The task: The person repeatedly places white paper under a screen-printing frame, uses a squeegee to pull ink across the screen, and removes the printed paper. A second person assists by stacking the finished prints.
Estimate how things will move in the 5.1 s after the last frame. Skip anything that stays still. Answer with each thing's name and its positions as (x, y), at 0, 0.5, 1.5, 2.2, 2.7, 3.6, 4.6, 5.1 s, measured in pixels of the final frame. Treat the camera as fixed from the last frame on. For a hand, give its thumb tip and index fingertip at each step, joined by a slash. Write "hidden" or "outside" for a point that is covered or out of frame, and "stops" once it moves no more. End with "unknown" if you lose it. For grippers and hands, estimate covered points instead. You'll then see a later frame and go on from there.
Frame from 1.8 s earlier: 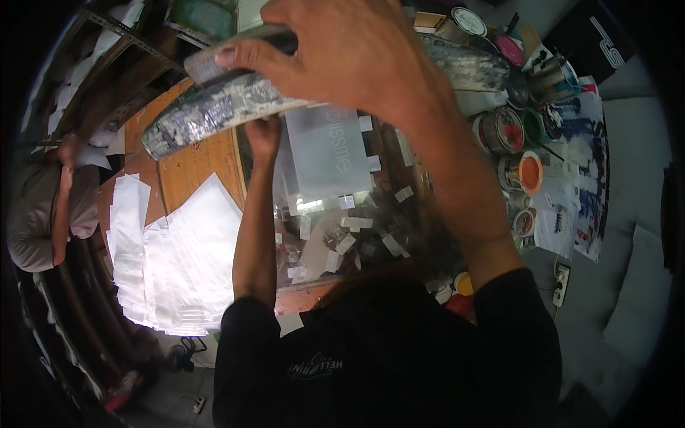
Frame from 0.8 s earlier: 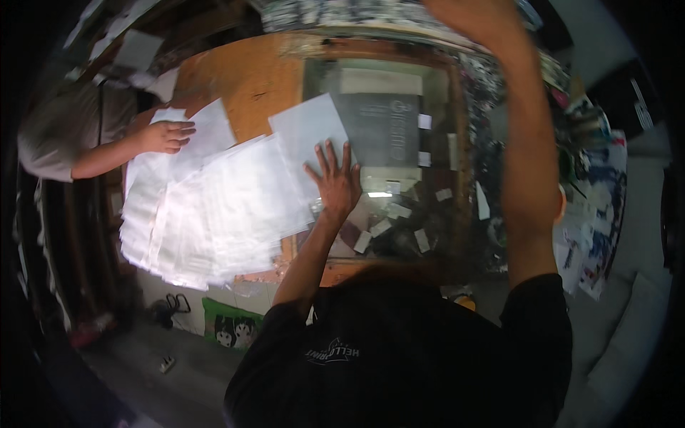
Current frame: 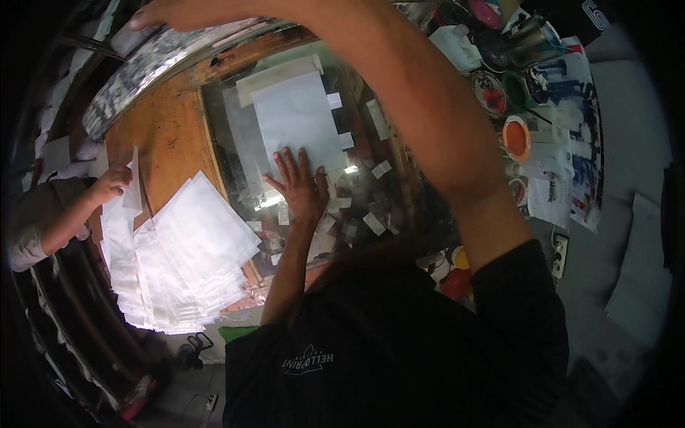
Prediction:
screen-printing frame: (236, 30) (290, 117) (292, 118) (253, 77) (199, 29) (220, 41) (285, 118) (288, 117)
squeegee: (161, 19) (296, 164) (279, 76) (223, 58) (202, 45) (163, 23) (282, 93) (282, 89)
white sheet: (299, 126) hidden hidden (77, 203) (210, 125) (116, 181) hidden hidden
left hand: (319, 169)/(302, 151) (271, 210)/(282, 198) (275, 209)/(290, 206) (214, 125)/(216, 113) (210, 128)/(206, 121) (319, 144)/(302, 125) (280, 215)/(288, 207) (285, 216)/(294, 210)
right hand: (162, 8)/outside (292, 165)/(280, 141) (280, 82)/(264, 68) (196, 85)/(213, 35) outside (173, 14)/(208, 11) (289, 100)/(274, 92) (287, 94)/(277, 92)

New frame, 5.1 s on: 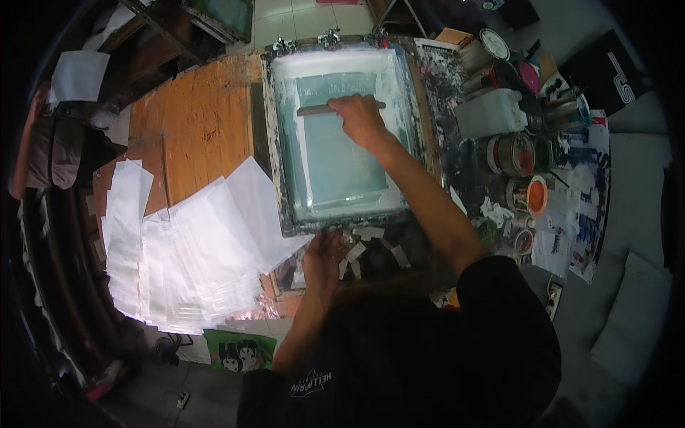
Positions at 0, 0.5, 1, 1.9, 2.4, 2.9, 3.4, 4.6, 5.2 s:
screen-printing frame: (341, 137) (345, 140) (391, 118) (327, 52) (370, 66) (364, 64) (350, 140) (347, 138) (359, 72)
squeegee: (340, 107) (354, 208) (370, 88) (338, 41) (317, 14) (317, 14) (351, 189) (353, 185) (341, 20)
white sheet: hidden hidden (357, 166) (152, 157) (152, 157) hidden hidden hidden hidden
white sheet: (264, 212) (264, 212) (264, 212) (269, 205) (347, 148) (347, 150) hidden hidden (339, 155)
left hand: (318, 234)/(327, 229) (319, 233)/(326, 226) (278, 138)/(276, 119) (301, 231)/(274, 215) (360, 180)/(345, 157) (364, 197)/(353, 176) (309, 228)/(314, 221) (311, 228)/(323, 227) (290, 104)/(289, 105)
right hand: (344, 114)/(334, 108) (358, 219)/(344, 204) (310, 103)/(358, 77) (308, 3)/outside (320, 0)/(350, 18) outside/(358, 16) (349, 192)/(343, 166) (358, 189)/(337, 167) (321, 12)/(350, 16)

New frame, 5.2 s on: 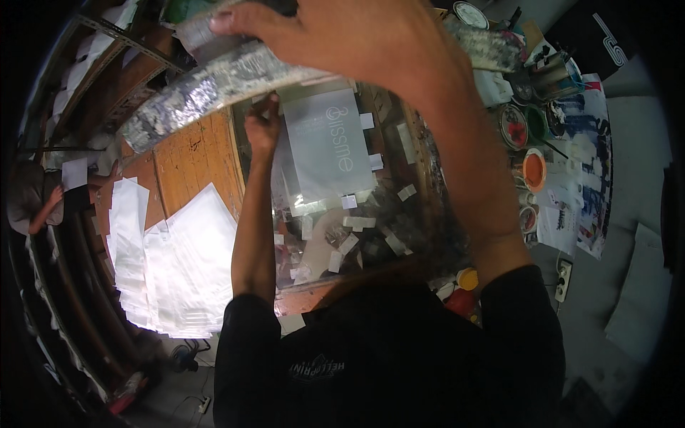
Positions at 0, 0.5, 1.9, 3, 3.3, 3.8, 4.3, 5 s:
screen-printing frame: (300, 59) (250, 17) (321, 30) (331, 128) (327, 127) (329, 130) (351, 99) (250, 26)
squeegee: (273, 13) hidden hidden (327, 64) (325, 106) (343, 196) (320, 74) outside
white sheet: (326, 146) (223, 158) hidden hidden hidden hidden hidden hidden
white sheet: hidden hidden (361, 137) hidden hidden hidden (350, 166) (172, 175)
left hand: (273, 100)/(273, 101) (176, 173)/(170, 174) (345, 183)/(329, 162) (310, 224)/(319, 221) (306, 223)/(320, 221) (311, 222)/(318, 215) (256, 121)/(252, 106) (160, 196)/(153, 198)
right hand: (246, 12)/(287, 7) outside outside (331, 72)/(319, 66) (334, 114)/(315, 105) (350, 207)/(333, 192) (273, 84)/(311, 60) outside

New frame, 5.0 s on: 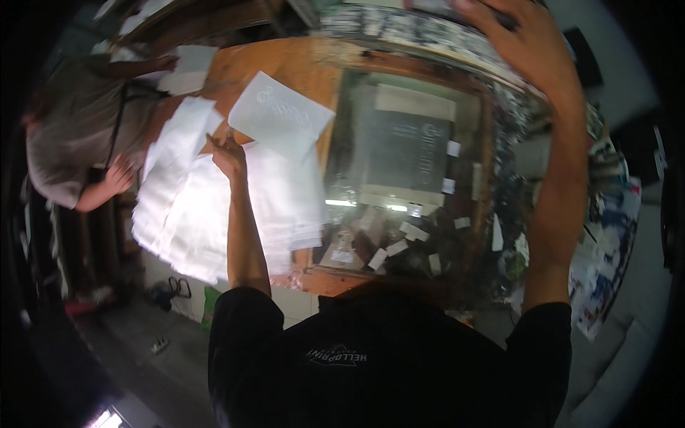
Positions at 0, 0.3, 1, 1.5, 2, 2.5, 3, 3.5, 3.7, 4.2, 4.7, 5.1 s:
screen-printing frame: (439, 34) (446, 41) (487, 71) (461, 134) (420, 141) (417, 139) (425, 140) (468, 88) (476, 70) (447, 34) (491, 65) (495, 69)
squeegee: (476, 11) (486, 20) (463, 20) (440, 154) (415, 188) (421, 104) (424, 192) (459, 46) (462, 21) (465, 19) (470, 16) (477, 20)
white sheet: (279, 116) (225, 127) hidden hidden hidden hidden hidden hidden hidden hidden hidden hidden
white sheet: hidden (325, 170) (419, 151) (423, 191) hidden hidden hidden (425, 152) (428, 149) (246, 123) stops
white sheet: hidden hidden hidden hidden hidden hidden hidden hidden hidden (315, 170) (421, 144) (417, 151)
left hand: (230, 136)/(220, 136) (349, 201)/(337, 178) (412, 195)/(406, 172) (396, 203)/(387, 172) (367, 209)/(370, 213) (369, 209)/(372, 209) (370, 212)/(378, 215) (373, 94)/(368, 89) (395, 118)/(394, 109) (259, 170)/(230, 167) (435, 185)/(433, 159) (416, 201)/(410, 178)
right hand: (460, 7)/(493, 28) (463, 12)/(492, 25) (486, 21)/(489, 41) (420, 143)/(440, 125) (414, 191)/(408, 164) (422, 108)/(417, 83) (419, 198)/(413, 171) (456, 39)/(470, 36) (465, 9)/(468, 23) (473, 3)/(484, 11) (501, 23)/(498, 29) (509, 27)/(499, 44)

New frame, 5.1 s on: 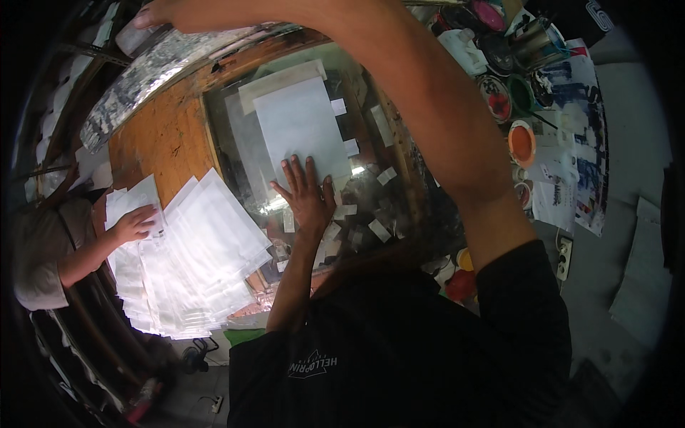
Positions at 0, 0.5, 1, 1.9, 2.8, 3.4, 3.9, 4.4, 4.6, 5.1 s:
screen-printing frame: (230, 34) (293, 119) (292, 121) (287, 125) (171, 61) (209, 61) (229, 46) (280, 117) (293, 125) (296, 122)
squeegee: (161, 21) (308, 148) (283, 76) (301, 185) hidden hidden (155, 36) (276, 155) (308, 170) (307, 161)
white sheet: (302, 131) hidden hidden hidden (218, 162) (149, 195) (149, 195) (149, 195) (149, 195) hidden
white sheet: hidden hidden hidden hidden hidden (281, 139) (301, 131) hidden hidden hidden
left hand: (327, 179)/(309, 160) (273, 227)/(284, 210) (291, 219)/(300, 213) (272, 229)/(277, 221) (167, 178)/(165, 179) (322, 159)/(310, 137) (324, 177)/(307, 158) (271, 221)/(249, 194) (281, 217)/(292, 207) (282, 210)/(297, 211)
right hand: outside/(218, 4) (310, 156)/(296, 136) (287, 75)/(272, 71) (300, 197)/(289, 180) (157, 16)/(213, 1) (170, 40)/(227, 25) (160, 22)/(201, 9) (248, 171)/(261, 135) (305, 175)/(291, 150) (309, 166)/(286, 149)

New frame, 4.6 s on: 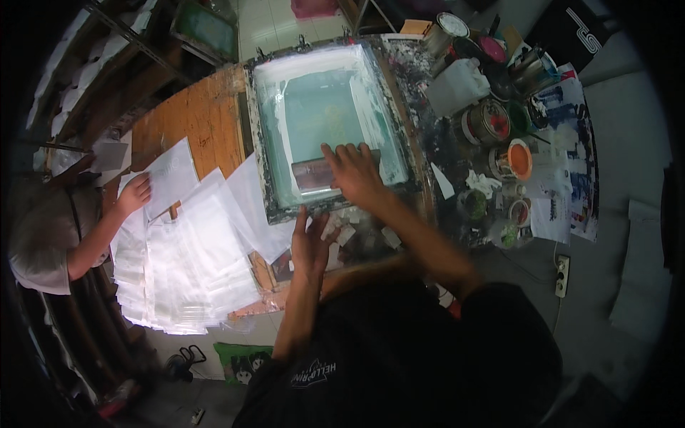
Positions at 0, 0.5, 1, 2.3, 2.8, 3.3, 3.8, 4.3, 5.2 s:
screen-printing frame: (324, 128) (324, 128) (323, 129) (260, 35) (299, 34) (301, 48) (329, 117) (322, 128) (327, 121)
squeegee: (334, 169) (332, 164) (315, 88) hidden hidden (258, 12) (333, 140) (314, 80) (335, 176)
white sheet: hidden hidden hidden (249, 154) (176, 154) (176, 154) (176, 154) (176, 154) hidden
white sheet: (260, 209) (260, 209) (260, 209) (260, 209) (310, 136) (330, 136) hidden hidden hidden
left hand: (302, 211)/(311, 207) (302, 207)/(313, 215) (302, 211)/(313, 213) (201, 162)/(193, 159) (337, 165)/(315, 141) (346, 184)/(328, 164) (305, 218)/(297, 199) (307, 216)/(316, 214) (297, 216)/(305, 210)
right hand: (330, 174)/(321, 149) (332, 170)/(315, 149) (315, 94)/(300, 78) outside outside (257, 3)/(288, 17) (328, 148)/(321, 119) (319, 84)/(307, 77) (332, 186)/(324, 168)

